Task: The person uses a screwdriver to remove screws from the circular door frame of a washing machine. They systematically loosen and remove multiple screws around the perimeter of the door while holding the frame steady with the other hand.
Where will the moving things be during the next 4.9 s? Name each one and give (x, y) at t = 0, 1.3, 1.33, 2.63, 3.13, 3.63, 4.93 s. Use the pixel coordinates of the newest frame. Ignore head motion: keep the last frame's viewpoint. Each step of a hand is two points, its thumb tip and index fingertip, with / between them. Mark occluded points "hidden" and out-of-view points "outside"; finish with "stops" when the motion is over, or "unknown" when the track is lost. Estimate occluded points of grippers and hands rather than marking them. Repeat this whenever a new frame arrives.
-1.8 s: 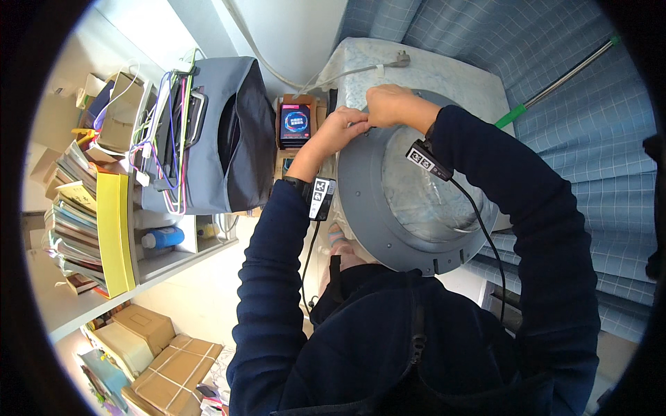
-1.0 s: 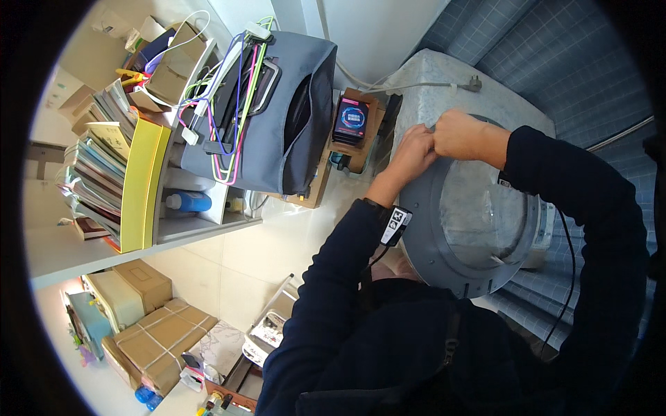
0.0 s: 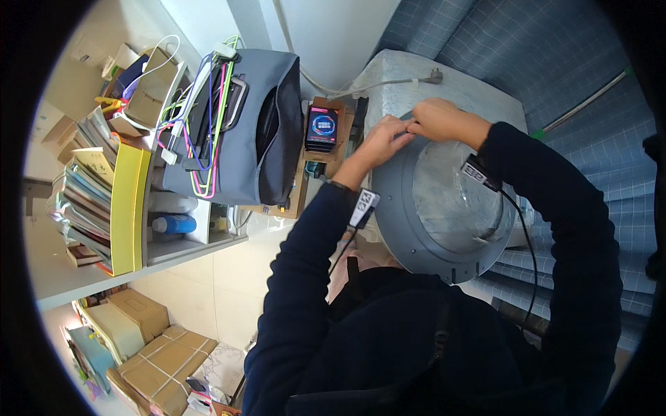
left hand: (411, 138)/(416, 129) (414, 136)/(410, 129) (414, 136)/(410, 128) (409, 134)/(406, 124) (403, 137)/(401, 132) (409, 137)/(409, 131) (412, 137)/(410, 127)
right hand: (412, 130)/(424, 125) (411, 127)/(415, 120) (413, 126)/(419, 119) (402, 125)/(411, 118) (401, 129)/(400, 126) (412, 139)/(424, 137) (411, 135)/(419, 121)

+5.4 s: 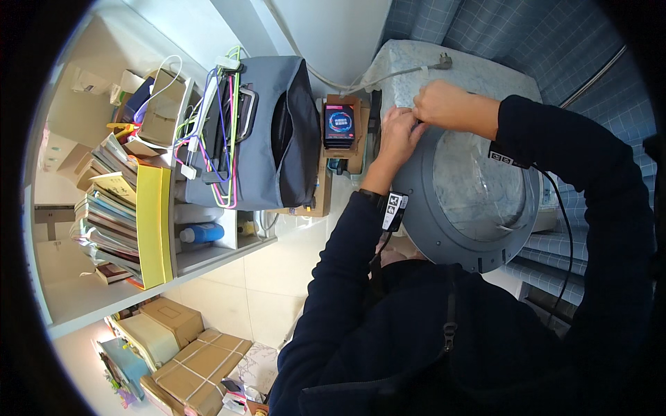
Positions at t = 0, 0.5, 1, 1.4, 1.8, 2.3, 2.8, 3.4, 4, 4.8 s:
black-handled screwdriver: (418, 119) (422, 119) (422, 120) (419, 115) (429, 116) (424, 118) (425, 117) (436, 120) (469, 123) (432, 185)
left hand: (427, 127)/(423, 118) (427, 128)/(422, 119) (427, 127)/(422, 117) (425, 128)/(424, 118) (428, 127)/(426, 117) (426, 130)/(425, 121) (424, 127)/(423, 115) (415, 134)/(415, 129) (429, 133)/(418, 125) (380, 129)/(388, 143)
right hand: (429, 124)/(429, 113) (425, 121)/(429, 111) (430, 118)/(431, 110) (430, 118)/(426, 110) (426, 119)/(429, 111) (418, 123)/(424, 112) (425, 121)/(428, 110) (444, 118)/(439, 106) (479, 126)/(481, 113) (434, 189)/(435, 182)

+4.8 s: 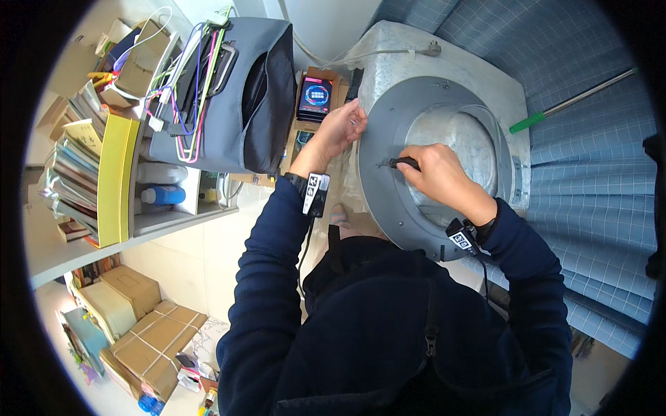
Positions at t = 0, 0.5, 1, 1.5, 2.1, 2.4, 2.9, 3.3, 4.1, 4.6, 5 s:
black-handled screwdriver: (402, 162) (397, 161) (396, 160) (393, 157) (400, 154) (403, 158) (393, 161) (388, 159) (389, 157) (402, 156) (398, 153)
left hand: (356, 101)/(361, 117) (371, 143)/(377, 144) (367, 143)/(375, 142) (384, 165)/(386, 156) (381, 153)/(384, 148) (389, 158)/(393, 156) (376, 151)/(380, 146) (385, 170)/(386, 157) (391, 162)/(384, 159) (400, 163)/(400, 153) (398, 162)/(394, 151)
right hand: (403, 166)/(406, 160) (396, 159)/(409, 160) (394, 157)/(407, 156) (392, 155)/(412, 150) (398, 162)/(412, 154) (398, 156)/(415, 167) (400, 159)/(412, 153) (403, 164)/(407, 156) (390, 160)/(411, 158) (407, 163)/(412, 150) (405, 161)/(413, 157)

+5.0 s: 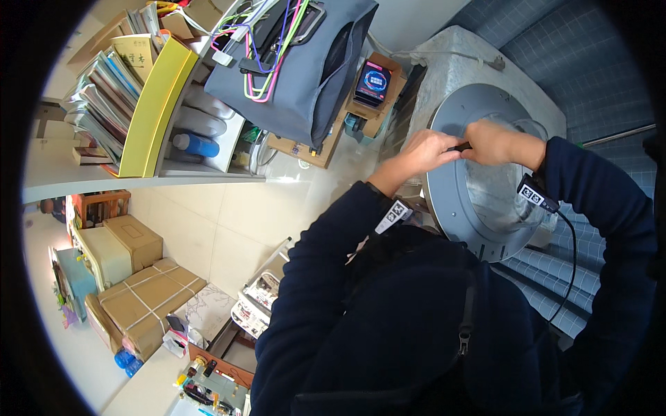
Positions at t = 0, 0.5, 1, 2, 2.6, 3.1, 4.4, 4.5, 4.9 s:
black-handled screwdriver: (462, 147) (465, 150) (457, 149) (463, 146) (452, 146) (451, 147) (457, 147) (451, 145) (444, 142)
right hand: (467, 155)/(474, 153) (470, 150)/(482, 159) (472, 152)/(475, 151) (465, 159)/(479, 154) (464, 153)/(469, 149) (466, 161)/(466, 155) (459, 156)/(469, 149) (457, 160)/(470, 155) (461, 152)/(462, 147)

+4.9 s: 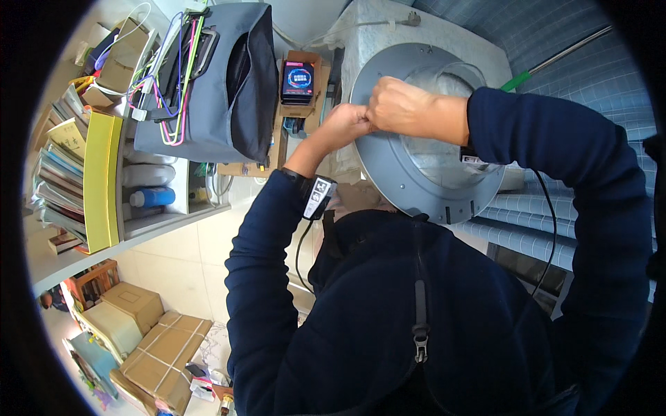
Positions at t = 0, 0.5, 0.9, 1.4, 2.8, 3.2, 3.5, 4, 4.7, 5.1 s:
black-handled screwdriver: (368, 118) (372, 117) (382, 114) (372, 121) (367, 115) (377, 117) (373, 118) (376, 118) (379, 118) (419, 99)
left hand: (380, 130)/(381, 118) (379, 130)/(380, 120) (382, 124)/(382, 116) (382, 132)/(384, 123) (377, 119)/(374, 111) (378, 126)/(368, 123) (385, 124)/(381, 108) (383, 119)/(374, 111) (370, 136)/(367, 113) (364, 135)/(364, 124)
right hand: (389, 122)/(389, 116) (385, 124)/(389, 115) (395, 117)/(400, 106) (387, 123)/(388, 120) (387, 118)/(379, 112) (383, 120)/(373, 111) (393, 120)/(384, 112) (394, 118)/(383, 107) (387, 111)/(376, 104) (430, 99)/(425, 87)

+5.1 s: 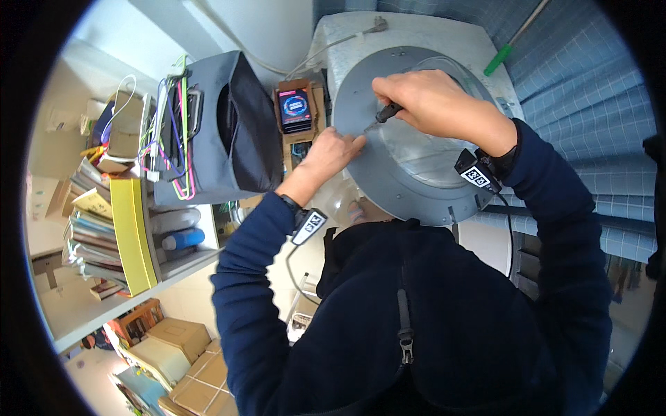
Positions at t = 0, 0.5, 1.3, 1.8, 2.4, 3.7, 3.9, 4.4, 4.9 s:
black-handled screwdriver: (387, 112) (540, 107) (545, 148) (536, 141) (412, 186) (403, 183) (395, 186) (410, 185) (404, 184)
left hand: (357, 153)/(355, 142) (348, 114)/(345, 107) (486, 122)/(483, 118) (497, 107)/(500, 100) (367, 206)/(365, 198) (401, 190)/(402, 177) (404, 191)/(406, 181) stops
right hand: (399, 109)/(390, 99) (542, 115)/(548, 110) (549, 154)/(551, 152) (541, 146)/(537, 142) (411, 189)/(414, 183) (410, 188)/(411, 176) (407, 188)/(411, 178) (414, 198)/(428, 183) (420, 186)/(422, 177)

